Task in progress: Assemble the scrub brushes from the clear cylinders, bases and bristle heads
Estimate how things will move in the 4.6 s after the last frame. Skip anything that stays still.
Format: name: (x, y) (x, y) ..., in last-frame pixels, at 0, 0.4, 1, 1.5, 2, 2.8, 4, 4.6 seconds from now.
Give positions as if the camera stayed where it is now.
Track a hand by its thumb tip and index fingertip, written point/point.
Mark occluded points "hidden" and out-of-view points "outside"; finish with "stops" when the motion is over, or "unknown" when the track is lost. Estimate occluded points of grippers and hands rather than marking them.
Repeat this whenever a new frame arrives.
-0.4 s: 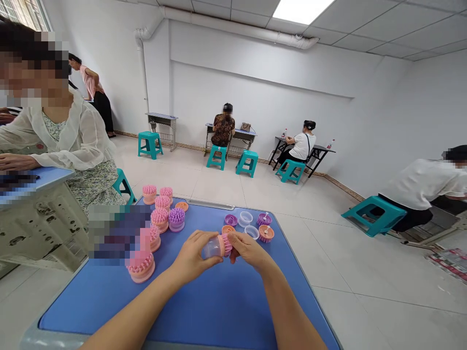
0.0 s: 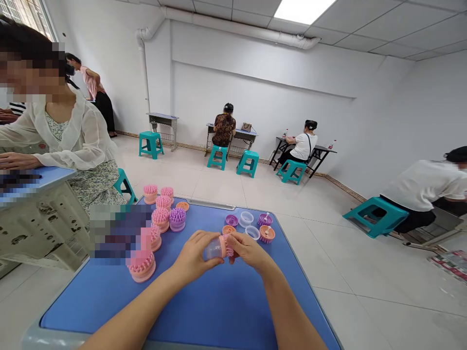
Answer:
pink bristle head: (227, 245) (223, 243) (224, 243) (221, 239) hidden hidden (240, 230) (231, 229)
clear plastic cylinder: (214, 250) (211, 248) (212, 249) (210, 246) hidden hidden (230, 233) (219, 233)
peach round base: (183, 206) (183, 206) (183, 206) (183, 206) (183, 206) (181, 207) (212, 239) (211, 236)
left hand: (220, 259)/(222, 236) (219, 258)/(218, 235) (220, 258)/(220, 235) (219, 254)/(218, 235) (215, 262)/(218, 241) (213, 256)/(219, 246) (220, 246)/(214, 227) (219, 245)/(213, 224)
right hand: (224, 237)/(222, 247) (221, 245)/(219, 241) (220, 242)/(218, 243) (212, 242)/(214, 230) (200, 209)/(194, 206) (178, 205)/(180, 204) (240, 215)/(237, 221) (229, 229)/(227, 218)

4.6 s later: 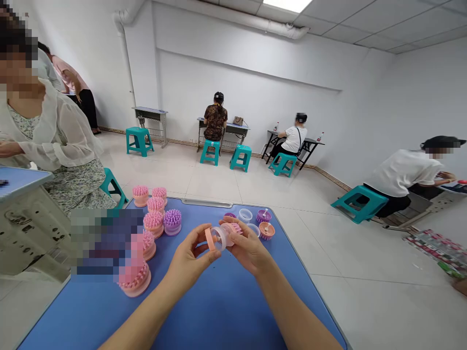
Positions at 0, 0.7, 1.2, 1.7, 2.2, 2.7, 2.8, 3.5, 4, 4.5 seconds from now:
pink bristle head: (233, 232) (230, 233) (232, 234) (234, 235) (232, 234) (228, 241) stops
clear plastic cylinder: (220, 237) (219, 238) (220, 237) (220, 239) (220, 239) (221, 241) (221, 242) (224, 246) (224, 246) (220, 245)
peach round base: (210, 240) (211, 241) (211, 240) (211, 242) (211, 243) (210, 245) (211, 246) (213, 249) (215, 250) (210, 249)
left hand: (220, 251)/(212, 227) (221, 253)/(213, 228) (219, 251)/(212, 226) (216, 243)/(220, 238) (217, 253)/(216, 230) (220, 256)/(218, 235) (223, 259)/(219, 237) (221, 263)/(218, 235) (226, 268)/(219, 236) (221, 258)/(218, 247)
right hand: (231, 233)/(227, 219) (226, 235)/(225, 222) (223, 239)/(223, 223) (224, 245)/(223, 225) (222, 236)/(221, 227) (223, 243)/(221, 223) (223, 243)/(220, 228) (226, 237)/(219, 233) (226, 239)/(219, 231) (222, 244)/(219, 229)

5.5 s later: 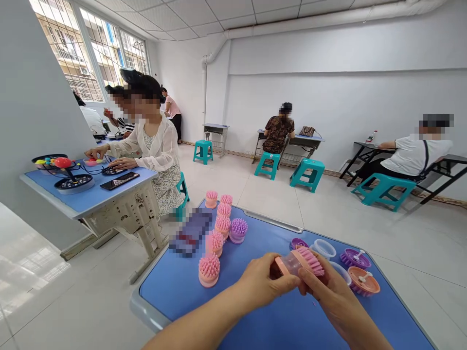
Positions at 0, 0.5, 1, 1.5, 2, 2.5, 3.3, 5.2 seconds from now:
pink bristle head: (309, 262) (305, 262) (317, 253) (265, 211) (241, 206) stops
clear plastic cylinder: (292, 264) (290, 264) (299, 252) (257, 216) hidden hidden hidden hidden
peach round base: (282, 268) (279, 266) (290, 252) (256, 219) (237, 215) stops
left hand: (298, 281)/(291, 271) (289, 282)/(283, 256) (285, 280)/(281, 262) (284, 289)/(286, 283) (277, 280)/(281, 281) (277, 270)/(280, 268) (289, 279)/(290, 278) (271, 289)/(276, 292)
right hand: (299, 262)/(293, 249) (295, 263)/(293, 248) (304, 250)/(308, 241) (257, 216)/(263, 202) (235, 212)/(237, 198) (325, 222)/(320, 219) (389, 279)/(387, 273) (353, 280)/(357, 270)

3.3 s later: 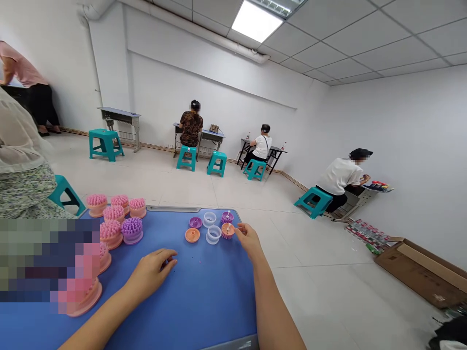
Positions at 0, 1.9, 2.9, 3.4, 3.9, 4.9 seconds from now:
left hand: (174, 259)/(179, 257) (164, 276)/(165, 276) (161, 275)/(160, 274) (161, 274)/(159, 273) (159, 274)/(158, 273) (159, 265)/(159, 268)
right hand: (233, 227)/(235, 225) (218, 237)/(223, 229) unknown

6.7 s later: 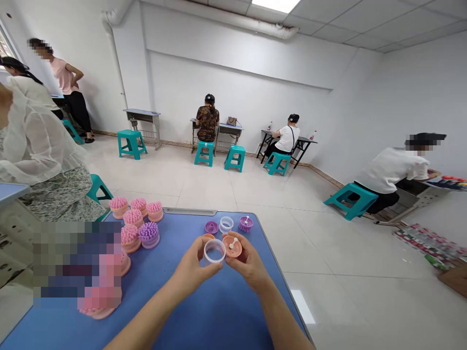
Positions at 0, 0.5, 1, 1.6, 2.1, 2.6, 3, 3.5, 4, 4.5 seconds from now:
pink bristle head: (233, 246) (223, 251) (225, 249) (217, 258) (214, 262) (216, 263) (217, 267) stops
clear plastic cylinder: (215, 253) (199, 260) (195, 259) (200, 261) (201, 264) (202, 265) (203, 268) stops
left hand: (222, 262)/(218, 248) (196, 256)/(204, 247) (190, 244)/(199, 257) (201, 255)/(201, 254) (205, 258)/(205, 257) (209, 269)/(204, 257) (213, 280)/(209, 262) (213, 285)/(211, 262) stops
right hand: (226, 258)/(228, 235) (222, 260)/(220, 239) (221, 259)/(223, 240) (214, 271)/(213, 247) (214, 273)/(209, 251) (212, 275)/(209, 257) (215, 264)/(211, 264) (219, 255)/(215, 274) (220, 254)/(215, 274) (218, 256)/(212, 269)

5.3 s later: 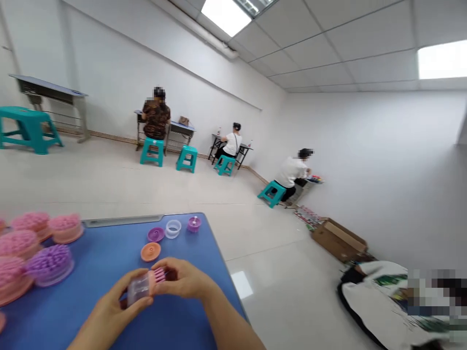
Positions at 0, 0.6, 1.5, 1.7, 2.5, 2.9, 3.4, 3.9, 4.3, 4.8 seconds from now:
pink bristle head: (157, 279) (159, 283) (187, 250) (182, 255) (168, 270) (169, 270) (167, 272) (168, 274) (167, 277) (168, 274)
clear plastic cylinder: (139, 289) (142, 295) (174, 249) (167, 256) (156, 277) stops
peach round base: (150, 252) (150, 252) (152, 258) (151, 263) (142, 284) stops
left hand: (150, 293)/(148, 273) (150, 302)/(154, 277) (156, 264)/(151, 251) (151, 270)/(152, 256) (145, 299)/(149, 268) (149, 298)/(149, 269) (149, 298)/(151, 267) (150, 291)/(155, 284) (147, 301)/(152, 271) (146, 300)/(150, 271)
right hand: (152, 293)/(150, 272) (150, 295)/(150, 278) (182, 251)/(184, 241) (177, 259)/(180, 244) (163, 284)/(163, 261) (163, 285)/(163, 261) (159, 288)/(161, 264) (158, 294)/(158, 269) (163, 269)/(157, 271) (167, 265)/(159, 273)

